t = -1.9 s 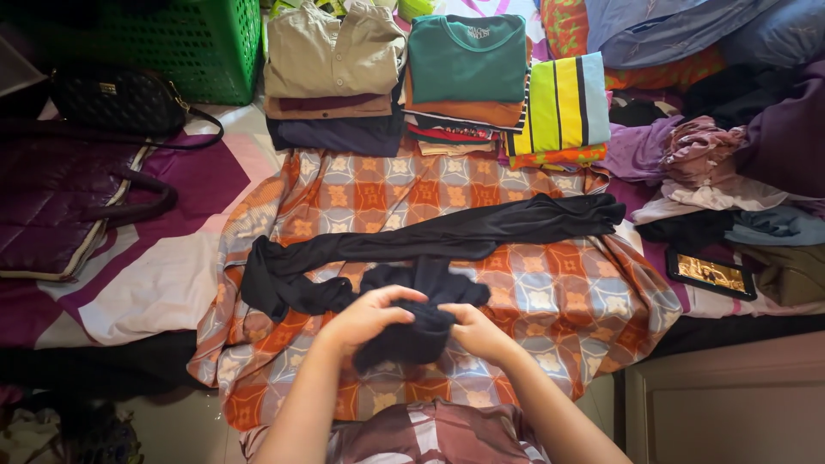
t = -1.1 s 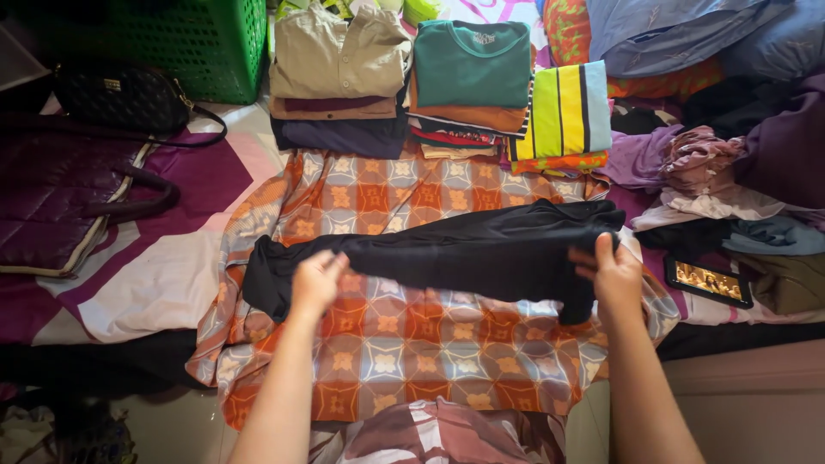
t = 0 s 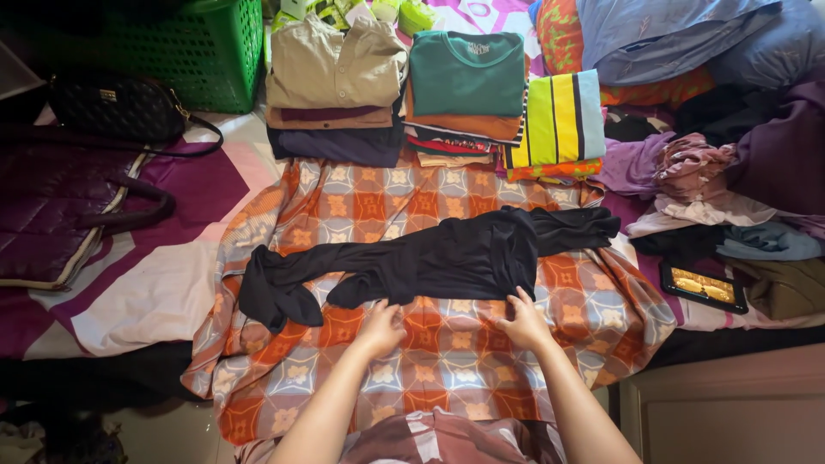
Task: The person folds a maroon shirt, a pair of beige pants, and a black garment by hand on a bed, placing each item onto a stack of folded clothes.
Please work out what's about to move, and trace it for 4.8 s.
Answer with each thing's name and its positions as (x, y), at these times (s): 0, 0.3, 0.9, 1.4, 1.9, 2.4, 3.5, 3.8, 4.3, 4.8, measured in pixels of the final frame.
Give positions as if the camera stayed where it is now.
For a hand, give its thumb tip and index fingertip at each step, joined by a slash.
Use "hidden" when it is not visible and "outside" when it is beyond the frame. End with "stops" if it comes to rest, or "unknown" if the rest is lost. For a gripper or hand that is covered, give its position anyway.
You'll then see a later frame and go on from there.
small black garment: (441, 267) (440, 262) (404, 311) (410, 288) (435, 288) (442, 294) (422, 295) (436, 289) (435, 289) (444, 283)
long black garment: (348, 256) (348, 256) (348, 256) (348, 256) (348, 256) (440, 244) (288, 209) (263, 227) stops
left hand: (403, 329)/(399, 307) (368, 294)/(356, 290) (318, 306)/(319, 307) (281, 267)/(273, 268) (365, 260)/(363, 254) (387, 269)/(386, 268) (278, 174)/(263, 164) (404, 300)/(393, 272) (397, 325)/(390, 311) (397, 296)/(381, 279)
right hand: (498, 322)/(510, 297) (501, 310)/(508, 289) (453, 316)/(455, 300) (536, 288)/(546, 283) (512, 334)/(515, 290) (508, 329)/(508, 288) (505, 330)/(506, 287) (499, 325)/(508, 287) (500, 300)/(511, 298) (500, 311)/(505, 301)

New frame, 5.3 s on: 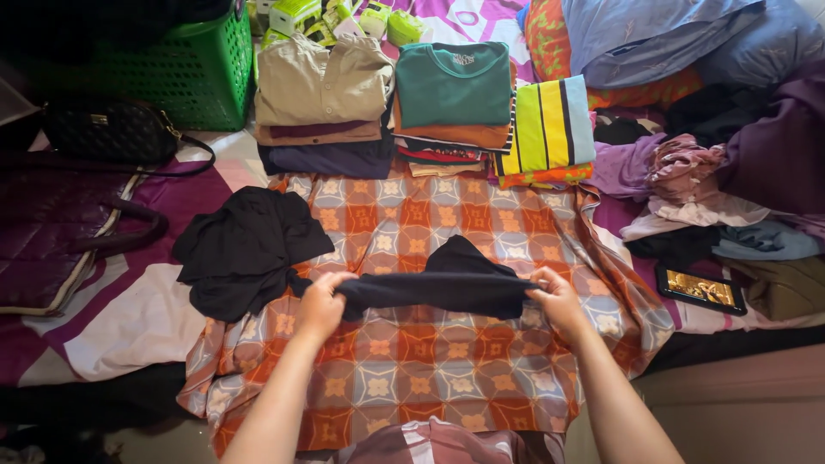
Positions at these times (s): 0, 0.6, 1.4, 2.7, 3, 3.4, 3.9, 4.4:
small black garment: (438, 289) (433, 232) (434, 273) (443, 265) (443, 268) (470, 294) (397, 292) (394, 300)
left hand: (342, 294)/(353, 278) (300, 187)/(311, 177) (319, 314)/(326, 303) (353, 306)/(347, 287) (357, 300)/(352, 288) (369, 329)/(370, 319) (351, 288)/(361, 284) (312, 304)/(305, 287)
right hand: (528, 291)/(531, 284) (555, 206)/(543, 195) (560, 328)/(550, 311) (540, 283)/(556, 292) (556, 279)/(558, 282) (601, 266)/(589, 254) (400, 337)/(387, 305) (446, 297)/(455, 295)

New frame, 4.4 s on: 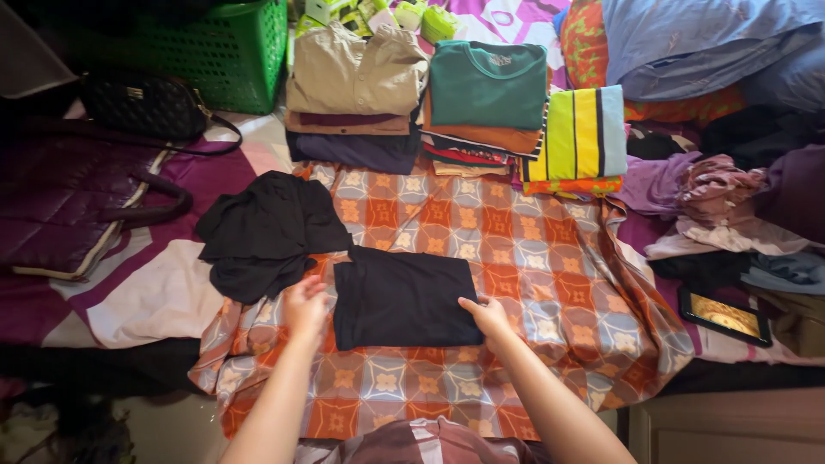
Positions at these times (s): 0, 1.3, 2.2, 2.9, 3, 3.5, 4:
small black garment: (407, 299) (459, 291) (459, 293) (413, 304) (388, 293) (335, 262) (331, 219)
left hand: (326, 296)/(320, 278) (414, 324)/(410, 306) (414, 310)/(408, 285) (376, 309)/(385, 259) (358, 293)/(366, 242) (333, 261)/(318, 213) (312, 182)/(295, 149)
right hand: (460, 301)/(468, 299) (473, 324)/(486, 298) (515, 309)/(514, 314) (504, 307)/(505, 312) (488, 308)/(500, 302) (448, 321)/(462, 288) (452, 321)/(462, 288)

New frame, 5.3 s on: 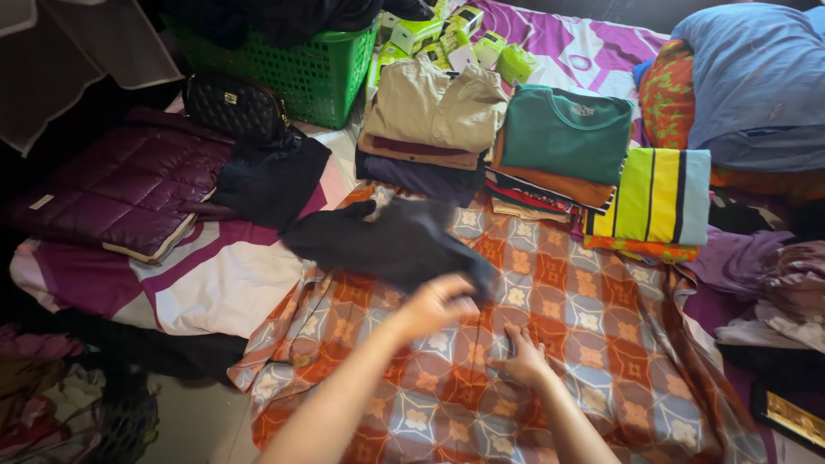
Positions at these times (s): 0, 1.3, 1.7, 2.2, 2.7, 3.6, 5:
long black garment: (389, 245) (534, 223) (477, 306) (474, 302) (471, 310) (394, 326) (626, 149)
left hand: (463, 305)/(466, 283) (363, 199)/(338, 154) (388, 321)/(383, 299) (437, 390)/(439, 365) (427, 378)/(431, 369) (188, 288)/(196, 276) (367, 96)/(363, 88)
right hand: (491, 363)/(506, 328) (770, 308)/(777, 304) (597, 360)/(612, 350) (467, 395)/(461, 377) (458, 375)/(446, 336) (534, 405)/(530, 385) outside

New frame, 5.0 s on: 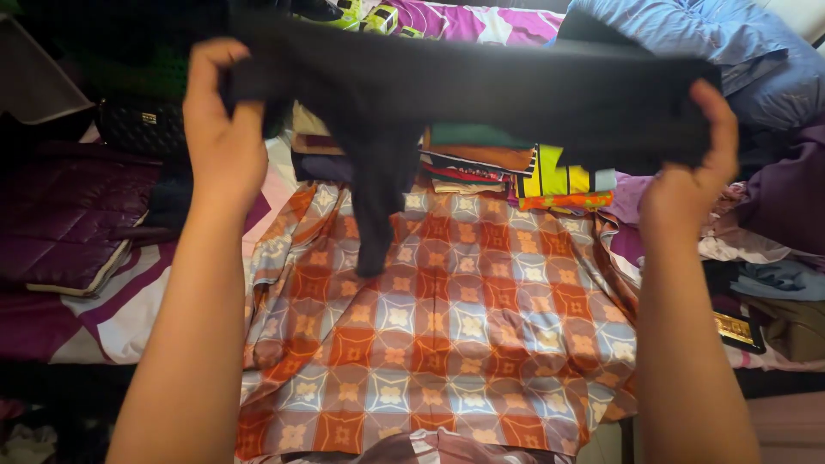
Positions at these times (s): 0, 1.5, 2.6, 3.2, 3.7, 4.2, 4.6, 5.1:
long black garment: (451, 97) (385, 290) (404, 257) (409, 288) (422, 265) (418, 246) (423, 255) (418, 302)
left hand: (259, 92)/(252, 84) (279, 422)/(295, 410) (348, 325)/(355, 311) (344, 388)/(345, 382) (362, 250)/(354, 228) (362, 311)/(364, 285) (368, 295)/(360, 283) (333, 363)/(327, 348)
right hand: (661, 150)/(681, 107) (440, 307)/(428, 265) (449, 349)/(432, 328) (501, 375)/(484, 368) (497, 266)/(500, 235) (485, 327)/(477, 299) (488, 320)/(490, 295) (528, 365)/(517, 338)

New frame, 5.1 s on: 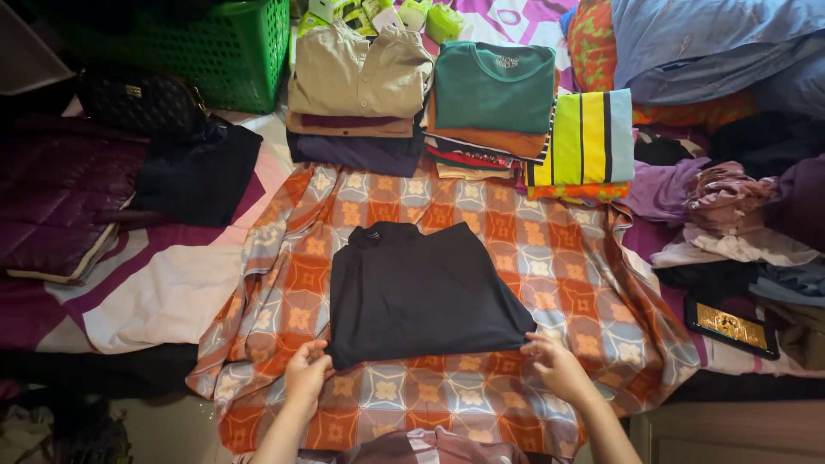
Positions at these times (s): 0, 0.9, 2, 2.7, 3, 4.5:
long black garment: (423, 296) (413, 327) (403, 277) (384, 276) (420, 282) (299, 249)
left hand: (333, 355)/(327, 339) (337, 382)/(337, 379) (356, 330)/(350, 300) (370, 281)/(392, 280) (397, 282)/(393, 270) (275, 235)/(288, 231)
right hand: (533, 367)/(523, 338) (532, 364)/(525, 361) (415, 333)/(413, 310) (452, 278)/(430, 281) (504, 289)/(490, 297) (407, 290)/(415, 286)

